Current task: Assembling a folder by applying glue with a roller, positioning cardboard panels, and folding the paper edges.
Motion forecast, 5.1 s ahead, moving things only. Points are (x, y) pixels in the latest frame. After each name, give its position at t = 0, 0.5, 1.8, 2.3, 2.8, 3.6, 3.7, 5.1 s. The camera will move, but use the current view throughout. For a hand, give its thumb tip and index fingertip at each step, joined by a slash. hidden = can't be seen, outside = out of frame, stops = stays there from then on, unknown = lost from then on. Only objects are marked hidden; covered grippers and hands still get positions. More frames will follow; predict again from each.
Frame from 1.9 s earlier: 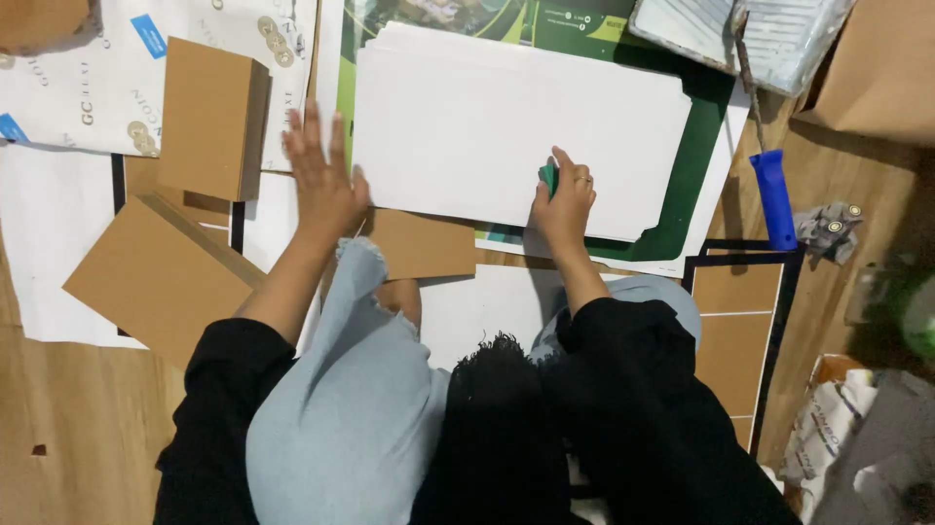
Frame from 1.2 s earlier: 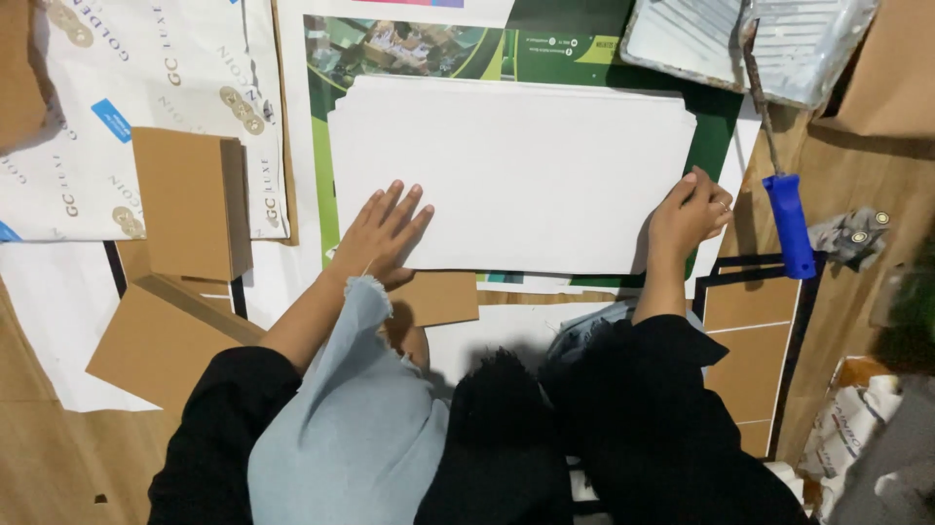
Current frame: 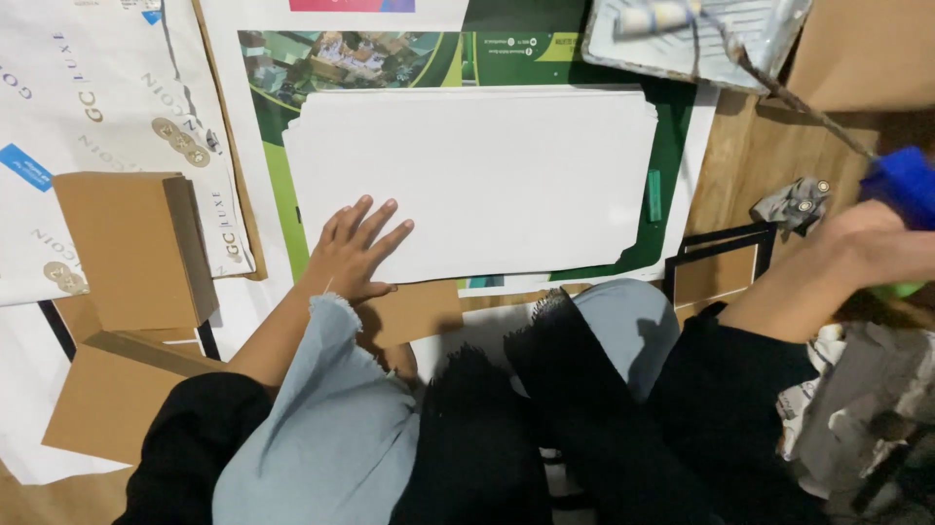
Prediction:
paint roller with blue handle: (865, 157) hidden (811, 251) (732, 231) (659, 275) (710, 127) (720, 133) (815, 72)
left hand: (388, 289)/(408, 224) (395, 282)/(409, 219) (399, 293)/(402, 233) (397, 296)/(399, 239) (397, 293)/(400, 239) (395, 296)/(398, 240) (395, 299)/(398, 240) (398, 309)/(399, 236)

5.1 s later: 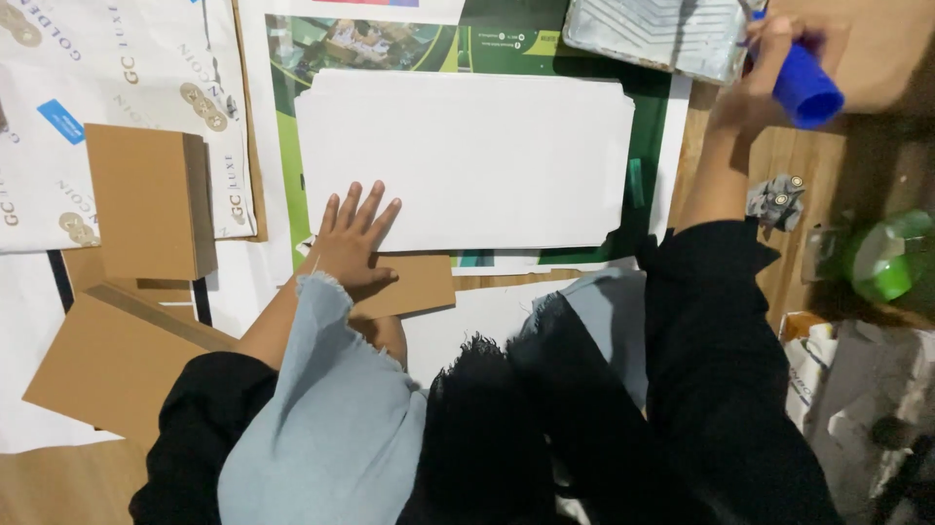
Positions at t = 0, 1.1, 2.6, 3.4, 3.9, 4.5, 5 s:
paint roller with blue handle: (760, 20) (734, 157) (717, 170) (756, 165) (776, 213) (637, 271) (651, 308)
left hand: (395, 277)/(399, 203) (394, 258)/(397, 203) (343, 249)/(329, 245) (344, 248)/(331, 240) (342, 248)/(332, 243) (343, 249)/(334, 234) (338, 243)/(330, 229)
right hand: (782, 32)/(787, 42) (749, 178)/(758, 185) (812, 125)/(817, 118) (857, 135)/(832, 155) (881, 205)/(866, 225) (699, 241)/(722, 251) (711, 291)/(730, 308)

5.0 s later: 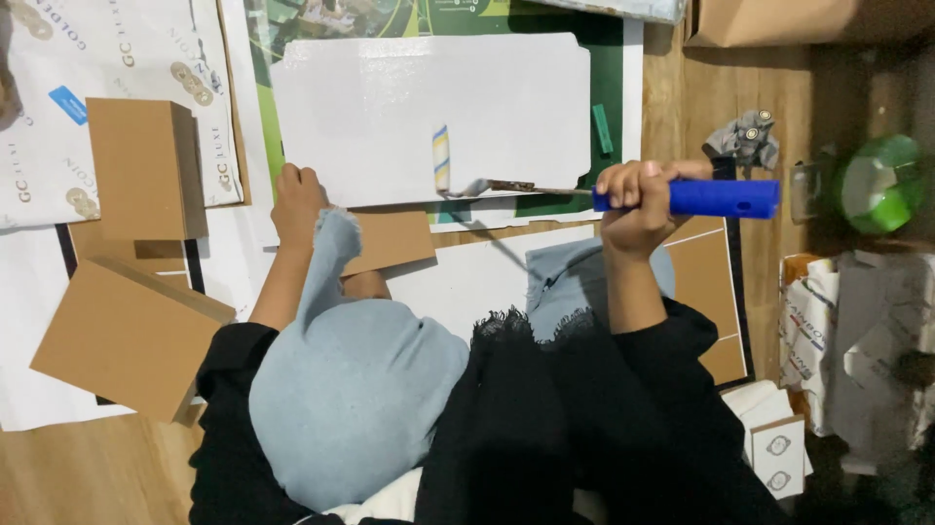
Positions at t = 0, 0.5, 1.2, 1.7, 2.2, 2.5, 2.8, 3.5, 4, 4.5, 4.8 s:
paint roller with blue handle: (598, 194) (740, 178) (761, 133) (791, 151) (789, 171) (737, 211) (784, 196) (645, 172) (568, 164) (459, 164) (418, 159)
left hand: (317, 204)/(309, 190) (322, 203)/(308, 192) (320, 206)/(312, 194) (327, 205)/(312, 191) (324, 205)/(313, 193) (335, 204)/(312, 186) (325, 204)/(314, 192) (324, 216)/(320, 191) (322, 225)/(320, 199) (281, 253)/(274, 232) (281, 247)/(274, 224)
right hand: (651, 166)/(669, 176) (827, 148)/(825, 169) (843, 83)/(847, 101) (869, 113)/(872, 127) (876, 146)/(868, 164) (814, 182)/(830, 198) (859, 166)/(844, 194) (712, 131)/(711, 151) (624, 123)/(606, 165) (493, 127)/(489, 159) (440, 119)/(439, 141)

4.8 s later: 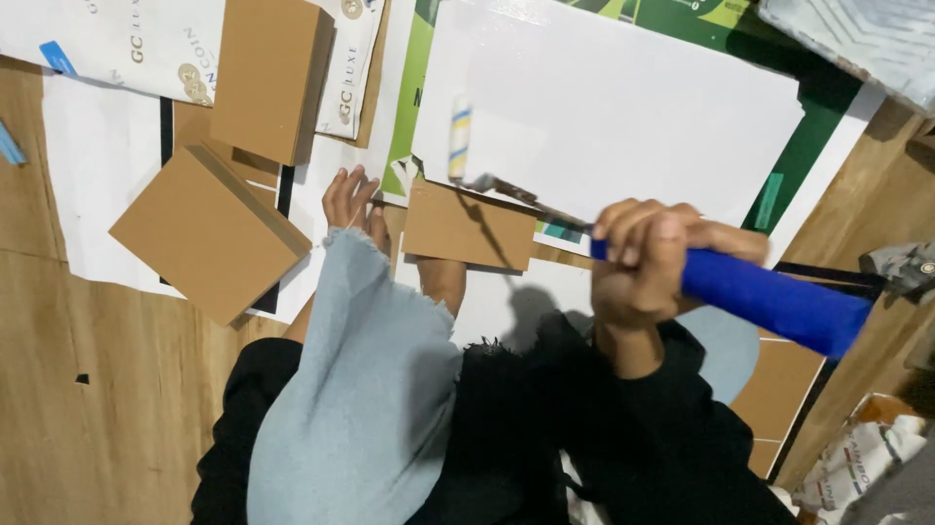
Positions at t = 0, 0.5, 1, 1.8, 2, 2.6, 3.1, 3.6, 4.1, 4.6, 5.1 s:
paint roller with blue handle: (599, 239) (627, 162) (567, 107) (616, 240) (626, 269) (801, 342) (755, 291) (788, 289) outside outside (682, 173)
left hand: (376, 208)/(377, 184) (378, 205)/(373, 179) (380, 202)/(381, 174) (397, 194)/(397, 165) (406, 194)/(414, 169) (409, 199)/(426, 177) (424, 187)/(416, 165) (421, 199)/(423, 167) (416, 188)/(404, 167) (405, 213)/(421, 180) (417, 205)/(432, 180)
right hand: (648, 209)/(635, 232) (725, 125)/(715, 151) (646, 52)/(672, 73) (707, 225)/(672, 247) (713, 256)/(696, 285) (902, 353)/(869, 373) (864, 290)/(875, 314) (892, 285)/(879, 310) outside outside (770, 155)/(793, 175)

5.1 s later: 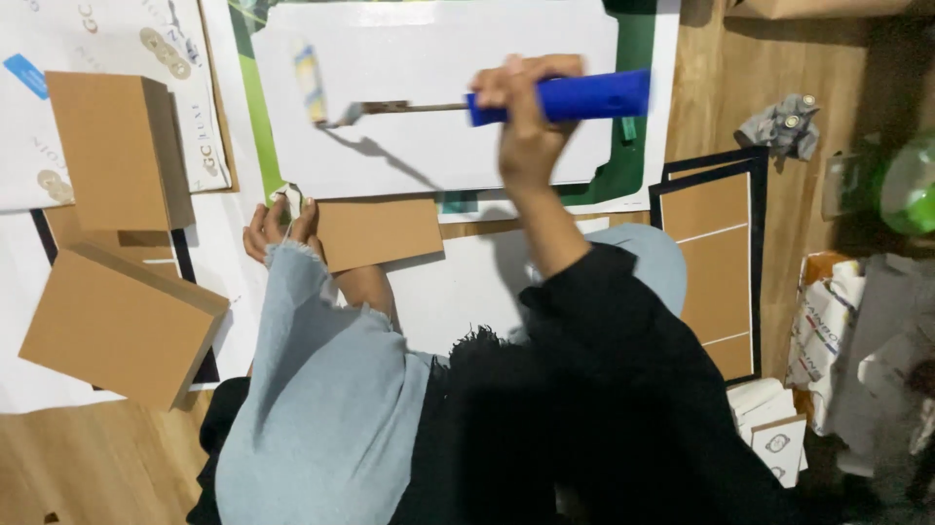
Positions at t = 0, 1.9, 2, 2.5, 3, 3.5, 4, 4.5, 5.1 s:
paint roller with blue handle: (475, 106) hidden (743, 54) (703, 68) stops
brown cardboard panel: (107, 152) (112, 161) (106, 154) (367, 86) (535, 83) (564, 83) stops
left hand: (313, 233)/(314, 204) (179, 179)/(44, 154) (173, 177)/(34, 151) (347, 146)/(377, 106) (436, 189)/(441, 150) (372, 175)/(372, 151) (363, 170)/(363, 145) stops

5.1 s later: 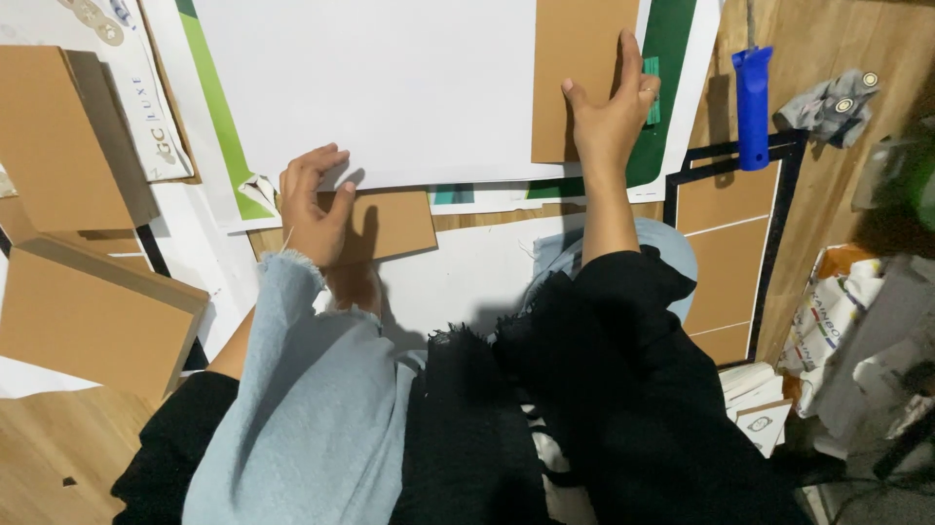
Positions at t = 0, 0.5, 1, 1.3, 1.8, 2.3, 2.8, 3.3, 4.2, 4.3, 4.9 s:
brown cardboard panel: (581, 70) (581, 70) (583, 68) (582, 69) (579, 72) (578, 73) (581, 69) (579, 69) (572, 79) (568, 83) (554, 80)
brown cardboard panel: (51, 137) (51, 137) (51, 137) (51, 137) (51, 137) (51, 137) (51, 137) (51, 137) (20, 141) outside (274, 89)
left hand: (347, 185)/(347, 160) (348, 185)/(348, 161) (353, 186)/(353, 162) (354, 186)/(355, 162) (356, 184)/(359, 160) (372, 180)/(373, 156) (382, 180)/(385, 158) (319, 151)/(310, 127) (94, 176)/outside (100, 161)/outside (256, 151)/(232, 125)
right hand: (570, 84)/(627, 32) (568, 83)/(628, 33) (570, 83)/(627, 32) (570, 83)/(627, 33) (566, 85)/(613, 49) (565, 87)/(608, 55) (567, 88)/(610, 56) (570, 88)/(610, 57) (565, 105)/(591, 76) (562, 105)/(586, 77) (336, 170)/(342, 129)

